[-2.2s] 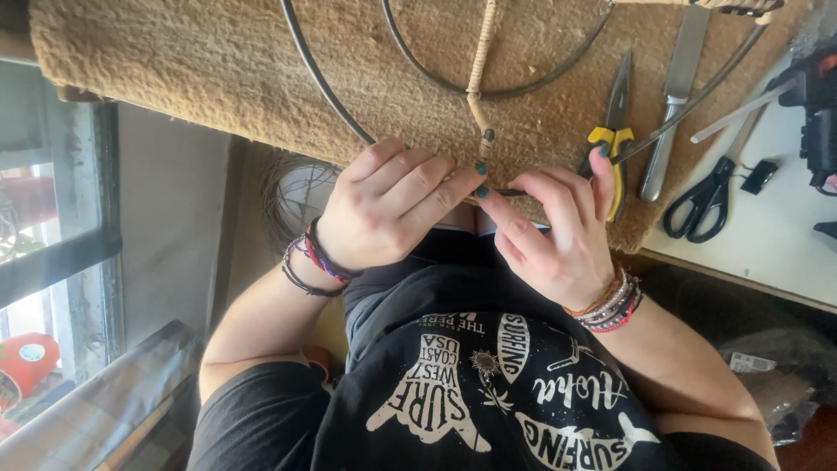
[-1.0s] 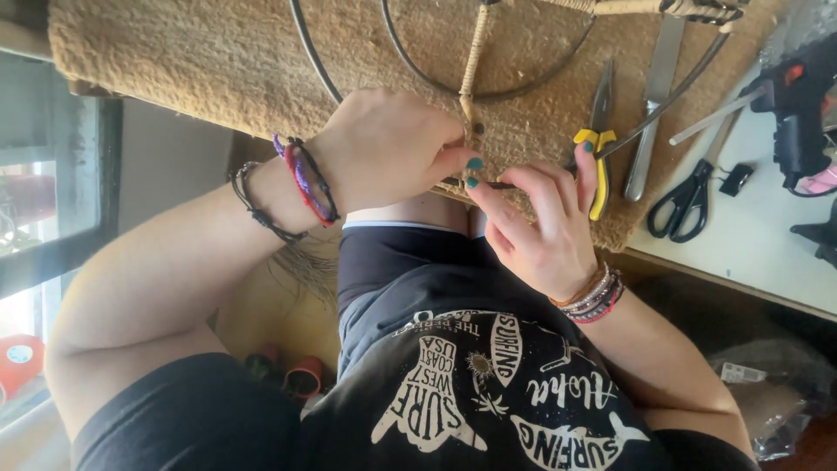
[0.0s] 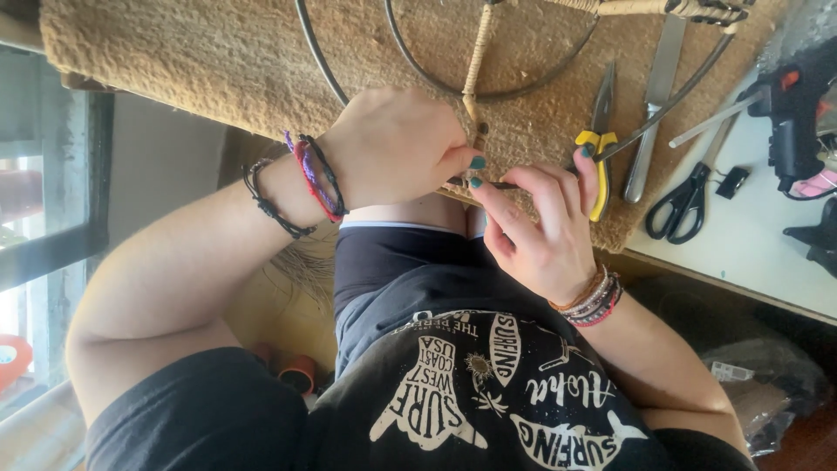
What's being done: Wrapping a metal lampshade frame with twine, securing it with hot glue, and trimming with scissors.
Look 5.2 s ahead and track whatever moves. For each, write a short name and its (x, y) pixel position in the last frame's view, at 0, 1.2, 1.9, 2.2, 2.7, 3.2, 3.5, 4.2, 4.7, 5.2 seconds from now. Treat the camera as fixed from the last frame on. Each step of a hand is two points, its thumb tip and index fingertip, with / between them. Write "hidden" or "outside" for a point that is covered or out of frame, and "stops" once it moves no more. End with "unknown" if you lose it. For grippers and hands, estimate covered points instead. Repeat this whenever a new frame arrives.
metal lampshade frame with twine-wrapped spokes: (488, 13) outside outside outside outside outside outside outside stops
left hand: (465, 154)/(426, 156) (440, 151)/(454, 150) (503, 180)/(489, 177) (509, 175)/(494, 174) (510, 174)/(493, 175) (506, 170)/(491, 174) (506, 162)/(489, 174) (500, 165)/(482, 168) stops
right hand: (501, 208)/(477, 183) (497, 197)/(479, 193) (504, 205)/(491, 197) (500, 214)/(493, 190) (490, 225)/(494, 182) (540, 219)/(521, 192) (511, 207)/(484, 228) (497, 176)/(498, 224) stops

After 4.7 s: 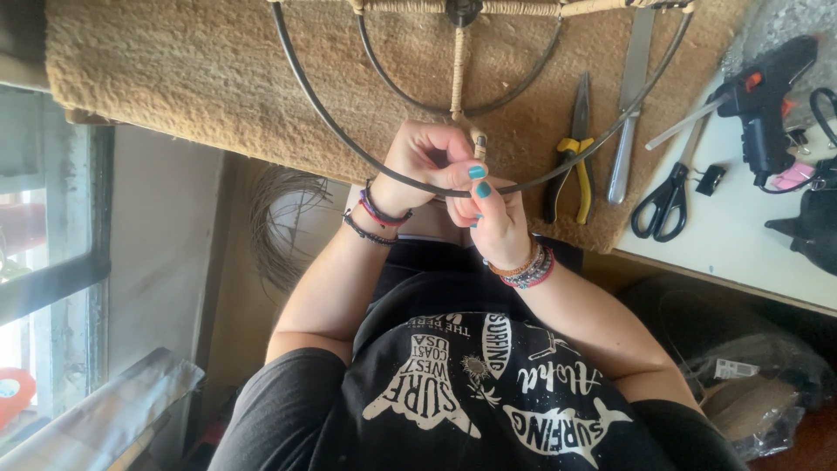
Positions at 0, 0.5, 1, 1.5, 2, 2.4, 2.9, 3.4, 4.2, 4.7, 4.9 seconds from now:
left hand: (477, 168)/(463, 174) (479, 170)/(464, 175) (479, 173)/(464, 178) (475, 167)/(462, 176) (475, 166)/(463, 175) (467, 151)/(464, 173) (463, 153)/(467, 169) (482, 168)/(470, 177) stops
right hand: (476, 178)/(484, 222) (473, 181)/(481, 222) (476, 181)/(483, 224) (475, 181)/(480, 225) (474, 179)/(482, 223) (509, 176)/(478, 224) (488, 170)/(476, 220) (476, 176)/(481, 226) stops

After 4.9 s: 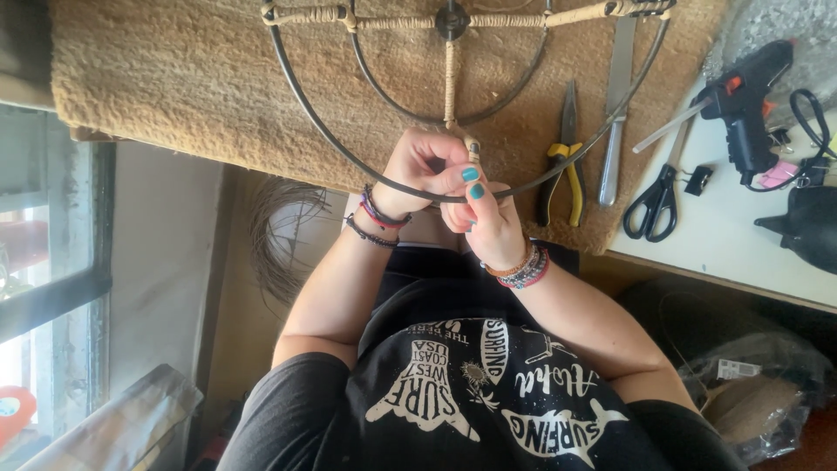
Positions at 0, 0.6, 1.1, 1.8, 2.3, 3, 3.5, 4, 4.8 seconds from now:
metal lampshade frame with twine-wrapped spokes: (451, 22) (453, 21) (451, 21) (451, 22) (450, 22) (446, 18) (416, 34) (408, 35) (415, 33)
left hand: (474, 169)/(460, 181) (475, 169)/(462, 180) (474, 171)/(462, 180) (471, 171)/(460, 182) (472, 172)/(460, 181) (382, 120)/(388, 151) (300, 147)/(356, 161) (320, 140)/(351, 174) (333, 149)/(366, 171)
right hand: (471, 177)/(476, 224) (472, 177)/(480, 224) (471, 179)/(477, 224) (470, 182)/(475, 226) (472, 180)/(475, 227) (591, 152)/(537, 199) (652, 107)/(592, 112) (632, 116)/(593, 107) (599, 109)/(587, 115)

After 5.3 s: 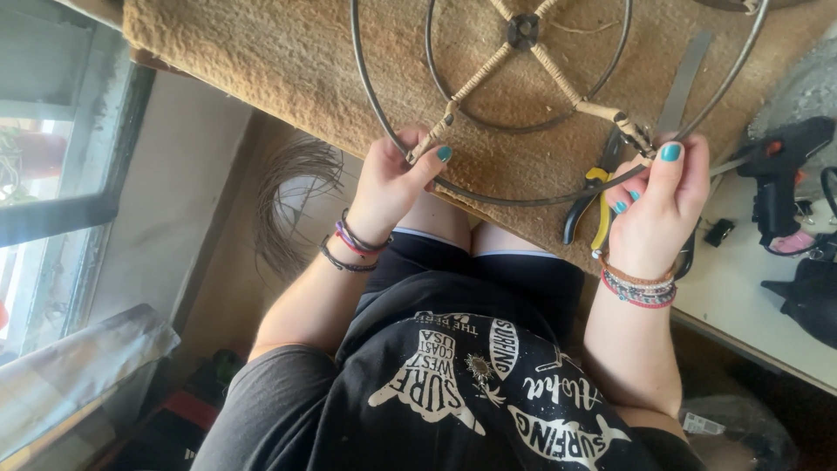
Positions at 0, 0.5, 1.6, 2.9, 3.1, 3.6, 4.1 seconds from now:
left hand: (441, 158)/(440, 156) (431, 137)/(438, 161) (377, 75)/(407, 105) (398, 82)/(410, 130) (399, 98)/(417, 129) (415, 97)/(409, 141) (365, 99)/(360, 83)
right hand: (673, 144)/(660, 150) (671, 146)/(660, 154) (597, 146)/(576, 191) (603, 149)/(580, 188) (607, 148)/(583, 190) (616, 149)/(588, 194) (618, 152)/(590, 194)

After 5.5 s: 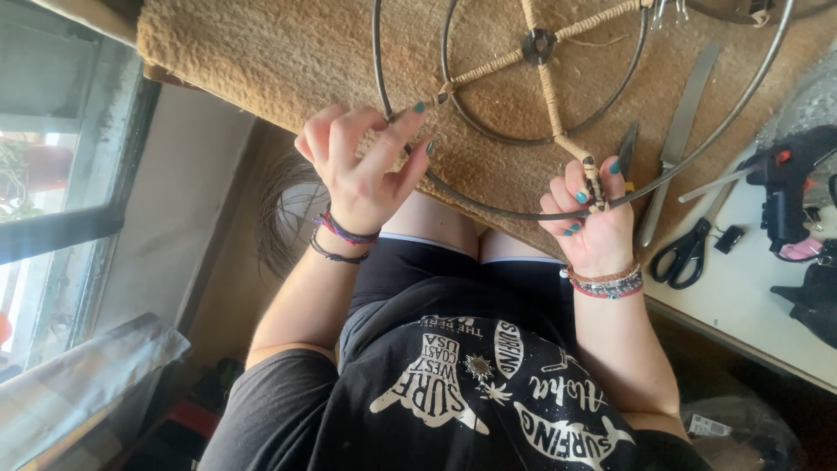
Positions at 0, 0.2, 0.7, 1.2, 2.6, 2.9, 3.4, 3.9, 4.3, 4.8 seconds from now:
metal lampshade frame with twine-wrapped spokes: (538, 46) (542, 47) (578, 36) (582, 92) stops
black and orange hot glue gun: (783, 174) (783, 174) (783, 174) (792, 163) (700, 260) (691, 251) stops
left hand: (440, 133)/(423, 116) (429, 150)/(408, 143) (449, 145)/(452, 102) (555, 257)/(535, 229) (550, 257)/(548, 225) (550, 256)/(544, 223) (553, 257)/(550, 228) (553, 256)/(546, 227) (553, 256)/(550, 230) (554, 259)/(552, 231)
right hand: (621, 158)/(589, 201) (626, 158)/(594, 200) (699, 218)/(698, 209) (753, 210)/(813, 177) (701, 293)/(742, 238) (691, 277)/(736, 229) (682, 272)/(732, 226) (683, 278)/(731, 231) (685, 276)/(738, 230) (683, 273)/(739, 226)

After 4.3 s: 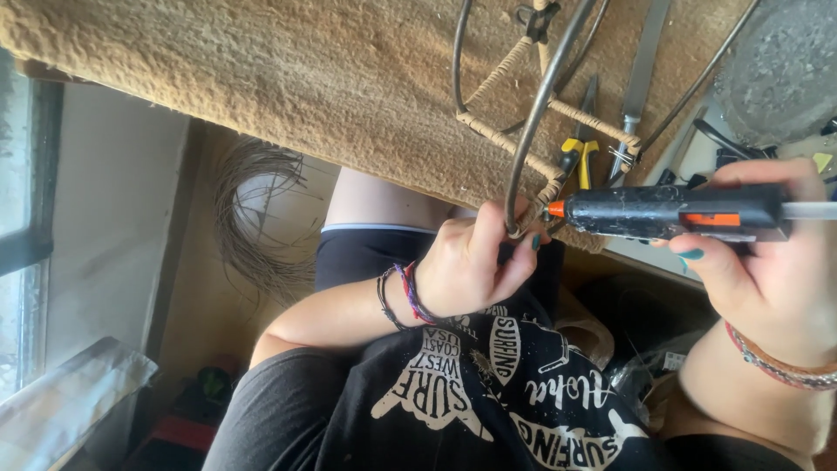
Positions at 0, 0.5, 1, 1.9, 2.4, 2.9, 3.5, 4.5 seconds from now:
metal lampshade frame with twine-wrapped spokes: (538, 42) (540, 41) (544, 40) (549, 42) (550, 43) (537, 28) (518, 13) (497, 20)
black and orange hot glue gun: (672, 213) (672, 211) (677, 211) (674, 214) (675, 212) (749, 186) (792, 83) (776, 95)
left hand: (530, 235)/(523, 207) (531, 238)/(525, 208) (533, 237)/(527, 208) (536, 240)/(533, 210) (535, 239)/(529, 209) (506, 222)/(501, 191) (481, 196)/(468, 162) (478, 212)/(471, 183)
right hand: (673, 238)/(727, 182) (671, 235)/(728, 177) (671, 236)/(728, 177) (668, 244)/(728, 177) (669, 243)/(732, 176) (771, 220)/(802, 159) (747, 146)/(836, 86) (492, 235)/(483, 205)

